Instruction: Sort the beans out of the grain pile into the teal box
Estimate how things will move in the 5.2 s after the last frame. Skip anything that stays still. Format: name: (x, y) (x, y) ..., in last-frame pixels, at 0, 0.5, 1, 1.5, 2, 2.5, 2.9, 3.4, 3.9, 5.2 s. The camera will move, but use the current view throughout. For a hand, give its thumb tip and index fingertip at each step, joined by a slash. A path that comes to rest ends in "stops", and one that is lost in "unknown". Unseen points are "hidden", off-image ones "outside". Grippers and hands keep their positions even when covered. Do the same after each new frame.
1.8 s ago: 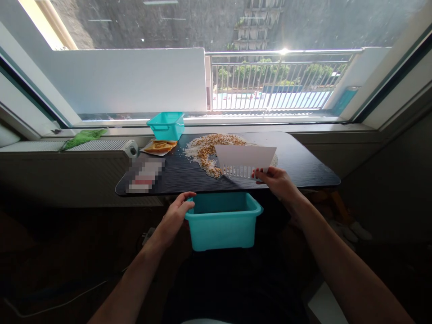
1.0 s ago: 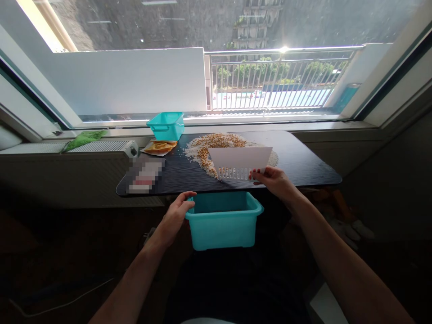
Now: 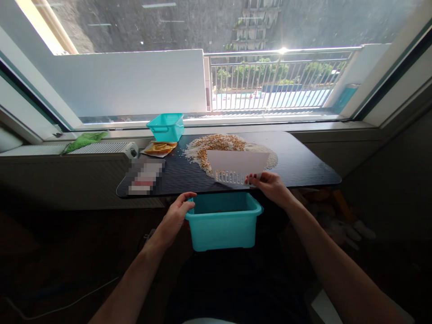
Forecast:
white slotted plastic card: (237, 167) (238, 162) (227, 169) (244, 157) (243, 159) (242, 161) (243, 162) (241, 159) (241, 161) (232, 156)
teal plastic box: (223, 221) (224, 221) (224, 221) (223, 220) (222, 219) (221, 219) (221, 218) (221, 219) (221, 218) (212, 220)
left hand: (196, 201)/(197, 195) (195, 201)/(197, 195) (195, 200)/(196, 194) (188, 194)/(190, 198) (207, 217)/(202, 210) (208, 216)/(206, 209) (211, 219)/(210, 213) (213, 219)/(210, 215) (212, 219)/(210, 214) (198, 219)/(196, 216)
right hand: (247, 176)/(247, 181) (248, 173)/(248, 177) (242, 178)/(240, 182) (252, 169)/(252, 171) (251, 169)/(252, 173) (251, 171)/(252, 173) (253, 173)/(253, 175) (251, 170)/(251, 172) (254, 173)/(254, 176) (244, 165)/(245, 167)

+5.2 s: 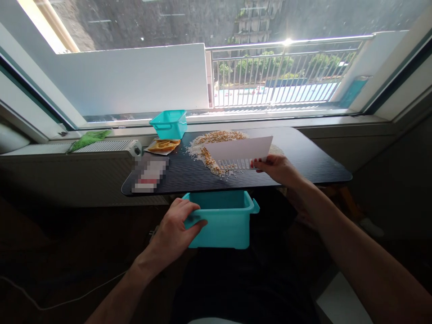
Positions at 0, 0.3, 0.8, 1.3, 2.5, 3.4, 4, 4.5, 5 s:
white slotted plastic card: (238, 153) (239, 155) (237, 156) (232, 165) (248, 154) (248, 155) (247, 158) (237, 163) (237, 161)
teal plastic box: (218, 219) (231, 218) stops
left hand: (204, 218)/(202, 214) (216, 217)/(214, 214) stops
right hand: (251, 162)/(251, 164) (251, 165)/(251, 167) (250, 166)/(249, 168) (249, 174)/(247, 175) (259, 165)/(258, 168) (260, 166)/(259, 170) (259, 169)/(257, 172) (253, 174)/(250, 177) (250, 172)/(249, 177)

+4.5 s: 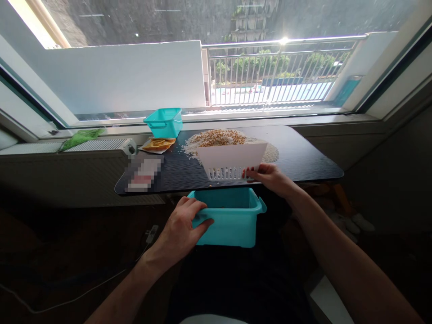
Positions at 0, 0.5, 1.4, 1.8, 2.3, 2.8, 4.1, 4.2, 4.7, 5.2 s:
white slotted plastic card: (232, 161) (232, 159) (240, 154) (235, 153) (238, 156) (239, 157) (232, 165) (239, 162) (257, 151) (251, 151)
right hand: (247, 172)/(245, 175) (244, 169)/(243, 175) (248, 165)/(250, 169) (244, 164)/(245, 167) (249, 167)/(250, 171) (250, 168)/(249, 172) (241, 179)/(241, 183) (246, 178)/(246, 180) (263, 167)/(261, 168) (258, 165)/(257, 168)

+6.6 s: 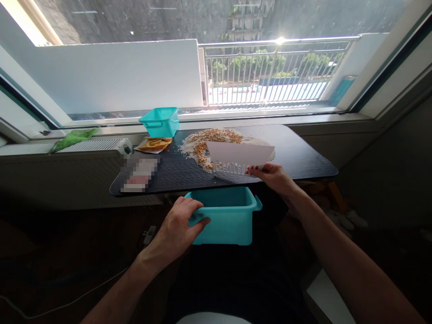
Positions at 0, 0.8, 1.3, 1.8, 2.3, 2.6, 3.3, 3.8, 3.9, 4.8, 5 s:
white slotted plastic card: (238, 157) (244, 158) (243, 148) (243, 154) (245, 156) (242, 156) (238, 156) (232, 160) (220, 161) (183, 170) (225, 148)
teal plastic box: (221, 215) (221, 215) (221, 216) (220, 216) (221, 216) (221, 216) (220, 215) (220, 216) (218, 217) (184, 217) (198, 218)
left hand: (207, 215)/(204, 213) (206, 215)/(204, 213) (206, 216)/(205, 213) (206, 216)/(204, 213) (206, 216)/(204, 214) (206, 216)/(204, 213) (205, 217)/(203, 213) (206, 216)/(204, 212) (203, 217)/(200, 214) (171, 218)/(168, 212) (186, 218)/(183, 216)
right hand: (248, 169)/(247, 171) (253, 170)/(253, 173) (248, 160)/(250, 163) (251, 166)/(251, 168) (255, 169)/(254, 172) (251, 167)/(251, 170) (249, 169)/(248, 172) (245, 173)/(242, 175) (235, 171)/(234, 173) (199, 178)/(199, 178) (234, 160)/(235, 163)

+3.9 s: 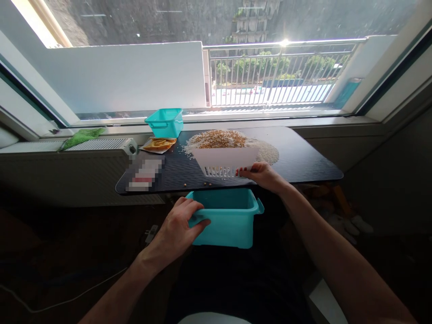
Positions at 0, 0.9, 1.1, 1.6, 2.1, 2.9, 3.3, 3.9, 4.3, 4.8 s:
white slotted plastic card: (225, 162) (188, 171) (230, 150) (242, 153) (240, 155) (242, 157) (241, 158) (238, 159) (239, 165) (235, 167)
teal plastic box: (221, 218) (188, 217) (202, 219) (221, 216) stops
left hand: (206, 217)/(204, 214) (175, 218)/(172, 212) (190, 219)/(187, 216) (206, 214)/(205, 210) (206, 215)/(205, 211) (206, 215)/(204, 210) (206, 216)/(205, 211) (206, 215)/(205, 211) (207, 216)/(205, 211) (204, 216)/(202, 213)
right hand: (240, 173)/(238, 174) (204, 178)/(203, 179) (239, 162)/(239, 165) (249, 165)/(249, 168) (248, 166)/(248, 169) (250, 170)/(249, 173) (250, 170)/(249, 173) (248, 171)/(246, 173) (251, 176)/(249, 177) (251, 180)/(248, 182)

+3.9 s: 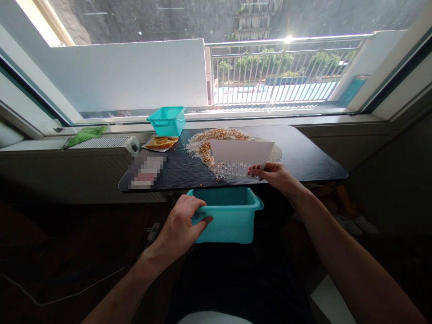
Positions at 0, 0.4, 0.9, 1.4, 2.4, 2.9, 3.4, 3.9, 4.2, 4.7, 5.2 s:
white slotted plastic card: (241, 157) (242, 163) (238, 166) (183, 163) (237, 152) (234, 152) (236, 154) (234, 159) (236, 158) (234, 159) (235, 154)
teal plastic box: (222, 214) (222, 215) (220, 215) (189, 214) (223, 216) stops
left hand: (209, 213)/(207, 210) (209, 214)/(208, 210) (207, 215)/(205, 211) (177, 214)/(175, 210) (207, 213)/(205, 208) stops
right hand: (251, 170)/(249, 172) (254, 174)/(252, 176) (254, 178)/(251, 181) (198, 173)/(200, 179) (249, 163)/(248, 166) (245, 163)/(246, 167) (249, 165)/(248, 168) (249, 169)/(248, 172) (251, 171)/(250, 173) (248, 171)/(247, 173) (247, 165)/(246, 167)

